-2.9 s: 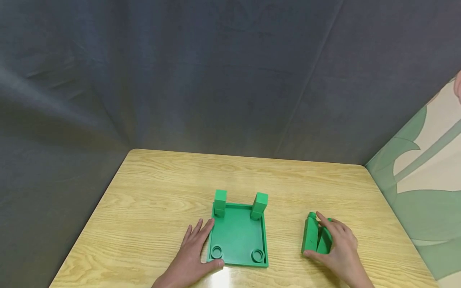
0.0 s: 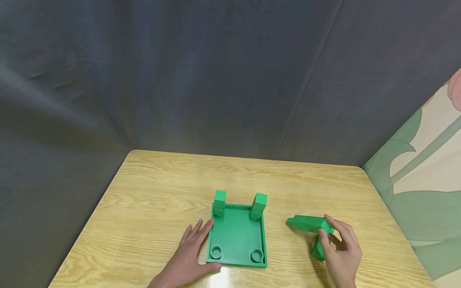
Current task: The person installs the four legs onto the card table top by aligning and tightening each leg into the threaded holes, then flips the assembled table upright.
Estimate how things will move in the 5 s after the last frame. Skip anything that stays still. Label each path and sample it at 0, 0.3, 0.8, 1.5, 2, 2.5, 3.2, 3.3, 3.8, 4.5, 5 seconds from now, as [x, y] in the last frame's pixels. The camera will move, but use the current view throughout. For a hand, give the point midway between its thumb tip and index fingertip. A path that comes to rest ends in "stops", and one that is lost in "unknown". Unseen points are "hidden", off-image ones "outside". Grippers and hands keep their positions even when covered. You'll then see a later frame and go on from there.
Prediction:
green table leg: [309, 224] [303, 226] [279, 234] [244, 239] [228, 239] [219, 244] stops
right hand: [329, 225] [325, 227] [296, 229] [251, 231] [231, 232] [220, 238] [220, 236] [219, 237] [216, 240] [219, 238] [220, 242]

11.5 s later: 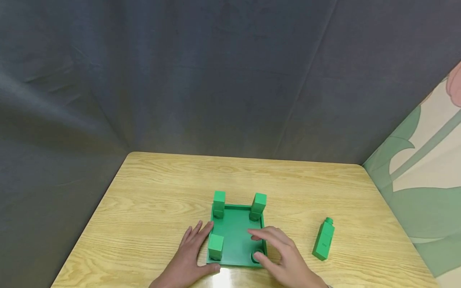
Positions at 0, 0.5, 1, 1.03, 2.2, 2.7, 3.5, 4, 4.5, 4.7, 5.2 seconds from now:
green table leg: [323, 239] [323, 239] [323, 239] [323, 239] [324, 238] [326, 231] [330, 225] [327, 228] [317, 228] [306, 231] [278, 237]
right hand: [256, 242] [298, 231] [328, 224] [329, 224] [328, 233] [334, 232] [351, 226] [344, 226] [334, 226] [323, 228] [290, 231]

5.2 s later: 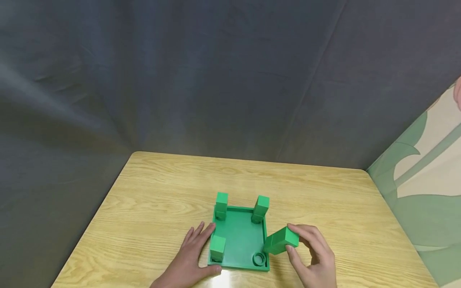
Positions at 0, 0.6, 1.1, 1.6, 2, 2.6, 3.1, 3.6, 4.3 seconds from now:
green table leg: [281, 241] [269, 249] stops
right hand: [292, 235] [278, 244] [274, 245] [272, 246] [274, 245] [276, 245] [276, 244] [278, 241] [275, 246]

